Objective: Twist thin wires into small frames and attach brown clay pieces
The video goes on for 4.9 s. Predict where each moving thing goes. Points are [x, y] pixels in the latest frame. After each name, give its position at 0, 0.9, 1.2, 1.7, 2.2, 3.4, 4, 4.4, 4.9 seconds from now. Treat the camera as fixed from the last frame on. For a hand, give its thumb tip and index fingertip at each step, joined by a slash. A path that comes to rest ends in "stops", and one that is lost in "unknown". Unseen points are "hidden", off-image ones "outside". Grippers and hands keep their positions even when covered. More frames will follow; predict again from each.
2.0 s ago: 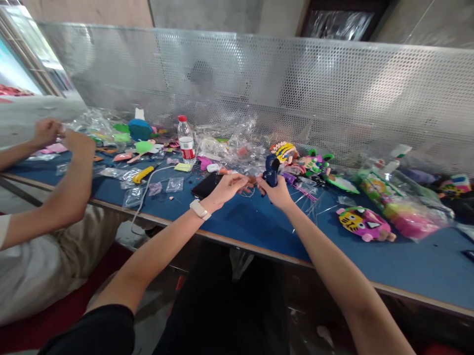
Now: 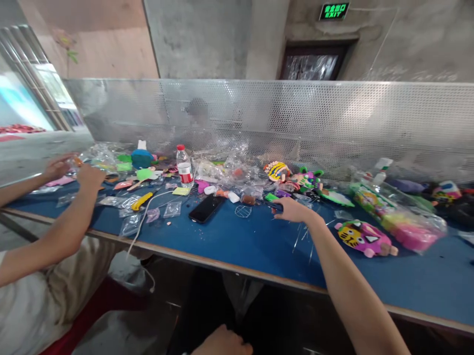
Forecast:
dark blue pliers: [277, 207] [275, 194] [267, 195] [275, 187] [274, 188] [268, 196] [268, 197] [268, 194] [266, 193]
thin silver wire: hidden hidden hidden [263, 158] [276, 171] [256, 204] [255, 203] [255, 201] [252, 194]
right hand: [275, 215]/[271, 213] [274, 199]/[270, 197] [274, 200]/[264, 193] [268, 190]/[272, 189] [267, 191]/[273, 196] [266, 203]/[267, 201] [265, 203]/[268, 203] stops

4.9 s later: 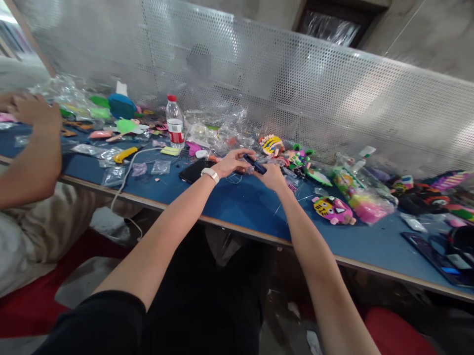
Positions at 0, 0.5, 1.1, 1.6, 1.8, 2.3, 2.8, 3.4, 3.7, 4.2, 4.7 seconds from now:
thin silver wire: [243, 163] [245, 163] [248, 160] [247, 153] [238, 145] [247, 148] [253, 160] [253, 160] [253, 161] [250, 157] [253, 163]
left hand: [251, 166]/[255, 154] [254, 164]/[253, 161] [255, 160]/[254, 159] [249, 151]/[250, 154] [237, 144]/[239, 150] [241, 155]/[244, 157] [251, 163]/[252, 166] [252, 160]/[250, 165] [251, 163]/[251, 167] [243, 148]/[243, 151] [252, 166]/[250, 171]
right hand: [251, 172]/[256, 174] [249, 174]/[258, 179] [251, 172]/[258, 178] [252, 172]/[255, 175] [253, 171]/[256, 171] [251, 159]/[257, 155] [250, 159]/[253, 162] [252, 160]/[254, 162] [252, 161]/[255, 161] [256, 156]/[257, 161] [253, 159]/[253, 163]

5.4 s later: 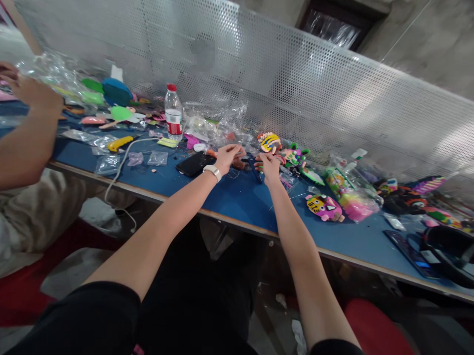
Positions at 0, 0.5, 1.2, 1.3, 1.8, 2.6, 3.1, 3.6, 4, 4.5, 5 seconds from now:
thin silver wire: [250, 152] [249, 156] [246, 153] [245, 152] [244, 150] [245, 160] [245, 161] [256, 155] stops
left hand: [241, 145]/[241, 147] [250, 159]/[249, 161] [240, 146]/[241, 151] [242, 147]/[242, 153] [250, 155]/[248, 161] [235, 166]/[235, 168] [236, 172]/[235, 170] [250, 162]/[247, 158] [253, 160]/[249, 158] stops
right hand: [257, 150]/[257, 156] [249, 153]/[249, 160] [251, 156]/[251, 162] [254, 160]/[254, 164] [268, 180]/[262, 180] [251, 162]/[250, 167] [251, 160]/[250, 164] [264, 148]/[264, 152] stops

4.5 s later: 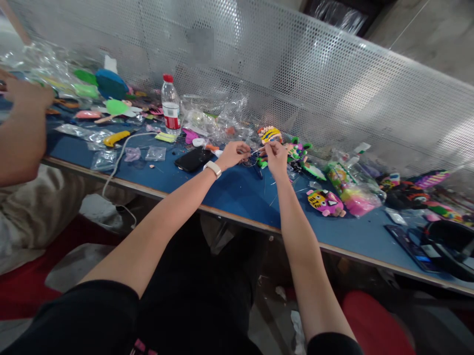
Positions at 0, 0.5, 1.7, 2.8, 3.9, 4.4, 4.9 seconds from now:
left hand: [255, 155]/[249, 153] [254, 154]/[251, 151] [256, 151]/[253, 148] [255, 155]/[254, 148] stops
right hand: [264, 142]/[264, 145] [267, 141]/[264, 143] [275, 137]/[269, 135] [261, 140]/[264, 138] [255, 146]/[262, 145] stops

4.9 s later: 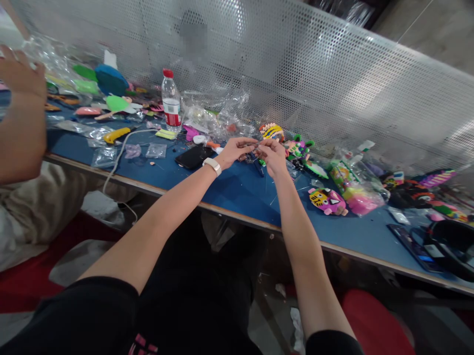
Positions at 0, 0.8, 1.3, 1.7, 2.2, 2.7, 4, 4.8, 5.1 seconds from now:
left hand: [257, 148]/[258, 143] [257, 148]/[258, 143] [257, 150]/[258, 143] [257, 149]/[257, 144] [257, 146]/[256, 142] [256, 144]/[253, 144] [257, 141]/[250, 143] [249, 139]/[245, 143] [252, 137]/[246, 144]
right hand: [256, 144]/[261, 145] [256, 142]/[260, 143] [256, 144]/[260, 144] [254, 145]/[259, 145] [254, 145]/[260, 141] [255, 144]/[262, 132] [257, 142]/[259, 137] [254, 146]/[255, 145] [254, 145]/[255, 144]

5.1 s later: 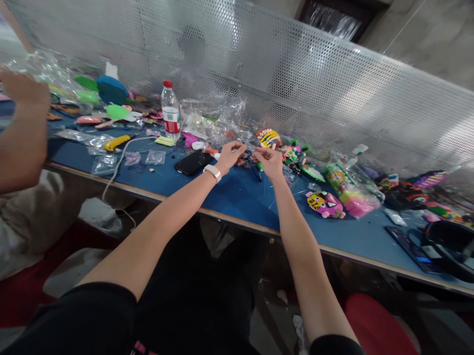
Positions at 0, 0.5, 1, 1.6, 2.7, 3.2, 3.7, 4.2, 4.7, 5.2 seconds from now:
left hand: [250, 143]/[244, 150] [257, 151]/[249, 157] [256, 150]/[249, 154] [255, 153]/[249, 154] [252, 156]/[249, 156] [249, 154]/[247, 155] [251, 154]/[247, 155] [254, 155]/[247, 158] stops

